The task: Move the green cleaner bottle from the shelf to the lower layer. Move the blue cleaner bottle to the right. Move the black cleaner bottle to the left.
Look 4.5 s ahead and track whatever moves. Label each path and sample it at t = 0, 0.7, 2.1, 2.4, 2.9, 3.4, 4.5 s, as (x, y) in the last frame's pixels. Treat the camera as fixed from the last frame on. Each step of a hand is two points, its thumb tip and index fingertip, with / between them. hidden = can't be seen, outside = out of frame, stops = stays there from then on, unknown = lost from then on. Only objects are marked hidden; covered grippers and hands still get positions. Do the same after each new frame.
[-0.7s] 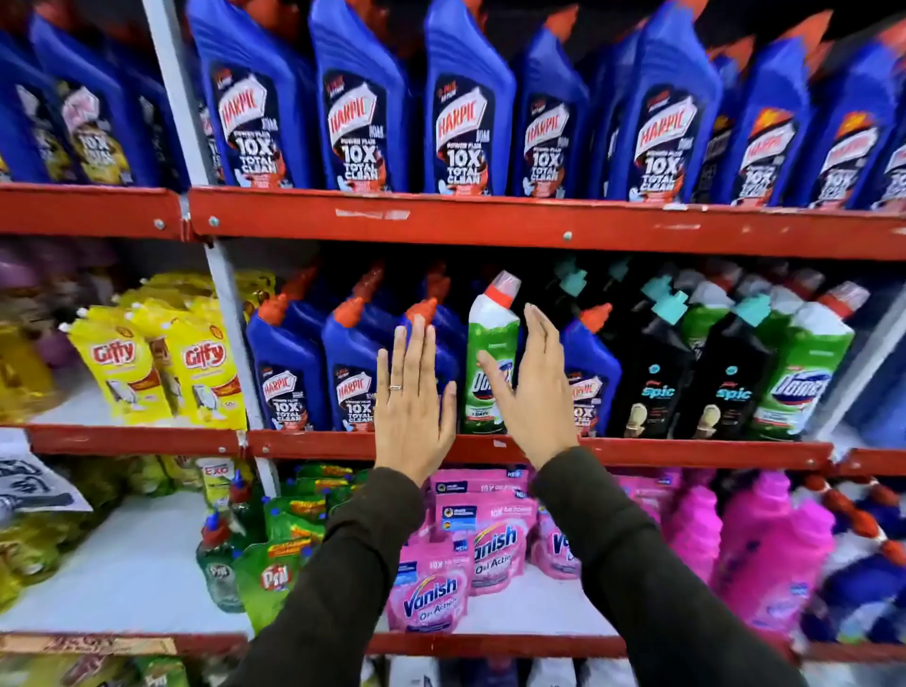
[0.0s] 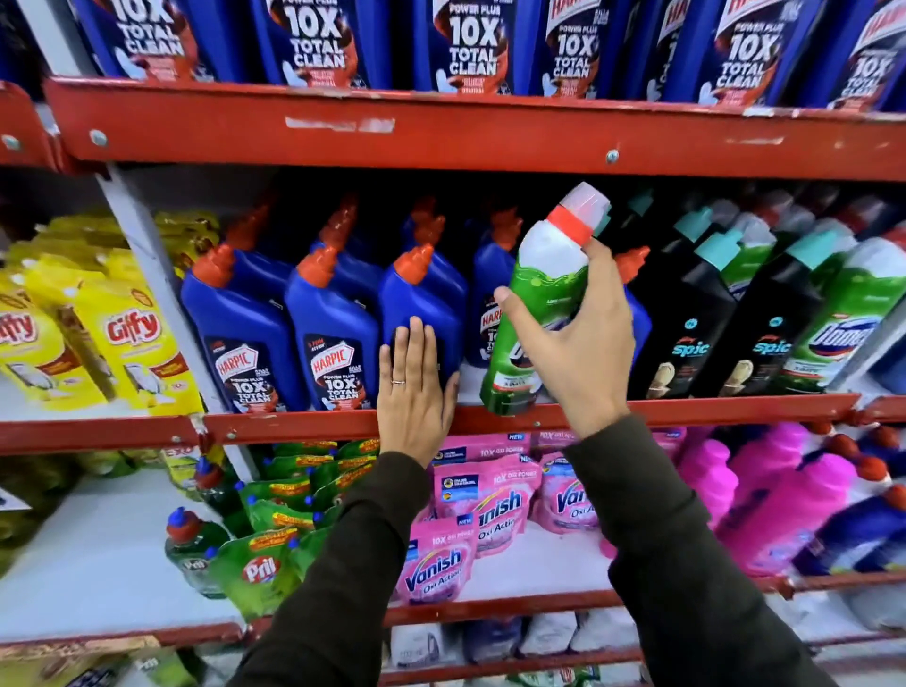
green Domex cleaner bottle: (538, 305) (512, 536) stops
blue Harpic cleaner bottle: (634, 317) (634, 317) (512, 334) stops
black Spic cleaner bottle: (766, 320) (766, 320) (766, 320) (766, 320) (769, 300) (774, 318) (593, 321)
right hand: (504, 286)/(571, 242) (484, 538)/(538, 484) (485, 307)/(529, 287) (478, 313)/(527, 281) (761, 257)/(832, 245) (777, 282)/(848, 278) (570, 300)/(633, 262)

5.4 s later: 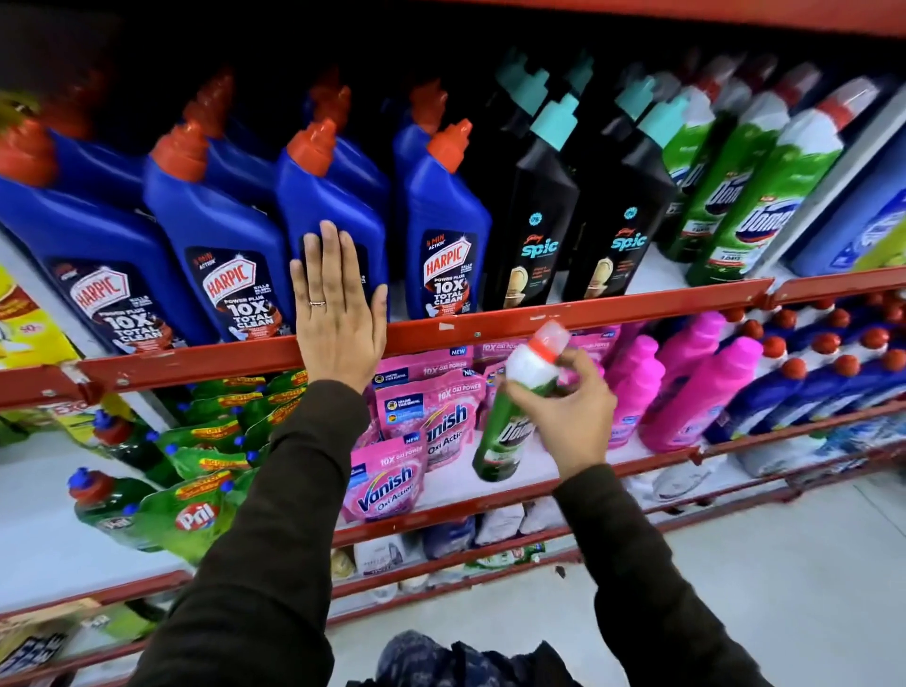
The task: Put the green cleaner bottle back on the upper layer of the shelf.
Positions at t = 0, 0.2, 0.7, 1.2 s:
green Domex cleaner bottle: (517, 407) (618, 317) (744, 186) (707, 195)
right hand: (502, 384)/(540, 358) (610, 271)/(665, 258) (731, 142)/(801, 140) (689, 159)/(761, 137)

